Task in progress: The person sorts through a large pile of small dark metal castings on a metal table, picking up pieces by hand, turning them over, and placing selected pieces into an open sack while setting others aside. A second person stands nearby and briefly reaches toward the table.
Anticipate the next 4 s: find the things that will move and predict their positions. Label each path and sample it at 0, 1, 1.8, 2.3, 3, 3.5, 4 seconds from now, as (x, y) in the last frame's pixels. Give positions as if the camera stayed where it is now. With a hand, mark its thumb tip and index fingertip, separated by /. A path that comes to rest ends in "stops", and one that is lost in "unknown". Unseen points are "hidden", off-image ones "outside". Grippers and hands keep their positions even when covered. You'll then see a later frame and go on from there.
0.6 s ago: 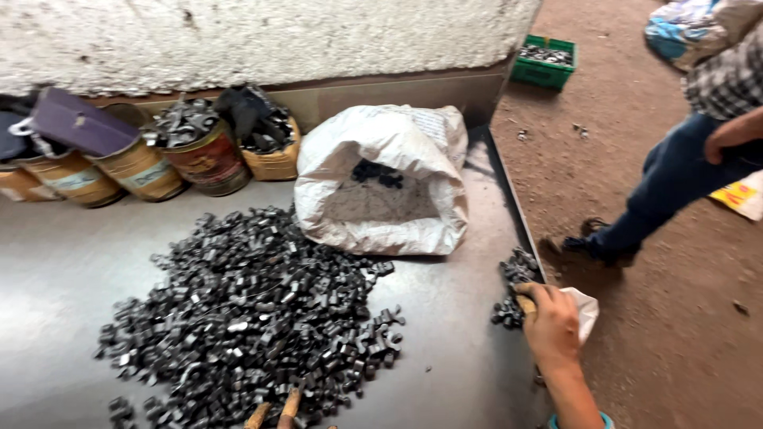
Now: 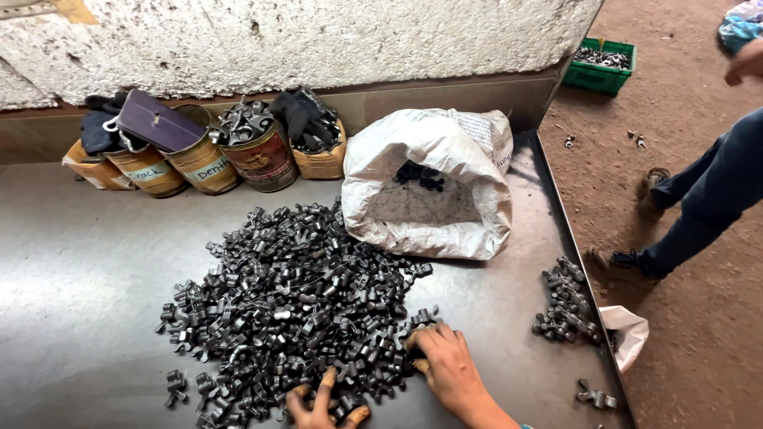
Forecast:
handful of dark metal castings: (416, 346) (456, 368) (456, 383) (414, 195) hidden hidden hidden
handful of dark metal castings: hidden hidden hidden (460, 354) (469, 370) (462, 381) (467, 390)
left hand: (368, 411)/(333, 368) (456, 392)/(438, 352) (459, 399)/(451, 378) (424, 291)/(418, 272) (448, 378)/(435, 347) (460, 387)/(441, 349) (471, 402)/(466, 367)
right hand: (418, 367)/(411, 347) (484, 371)/(477, 355) (478, 366)/(470, 369) (453, 374)/(465, 335) (480, 381)/(486, 345) (479, 392)/(472, 360) (483, 393)/(466, 362)

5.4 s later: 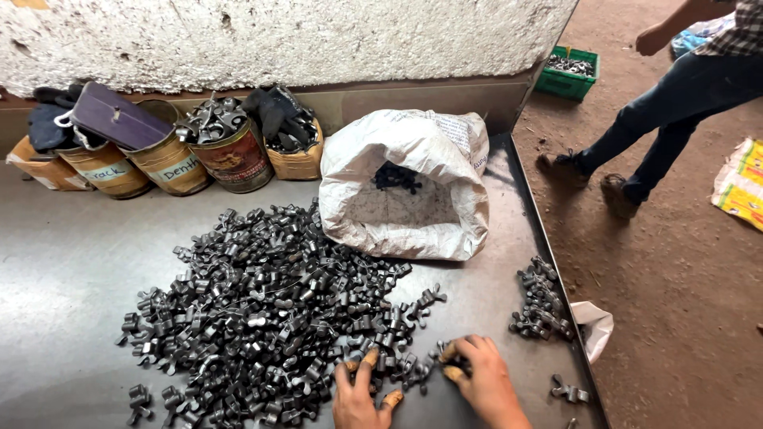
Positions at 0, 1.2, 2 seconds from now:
handful of dark metal castings: (448, 356) (442, 387) (440, 383)
left hand: (398, 399)/(373, 347) (439, 402)/(433, 376) (427, 393)/(421, 377)
right hand: (445, 372)/(446, 349) (456, 398)/(448, 372) (462, 377)/(449, 368)

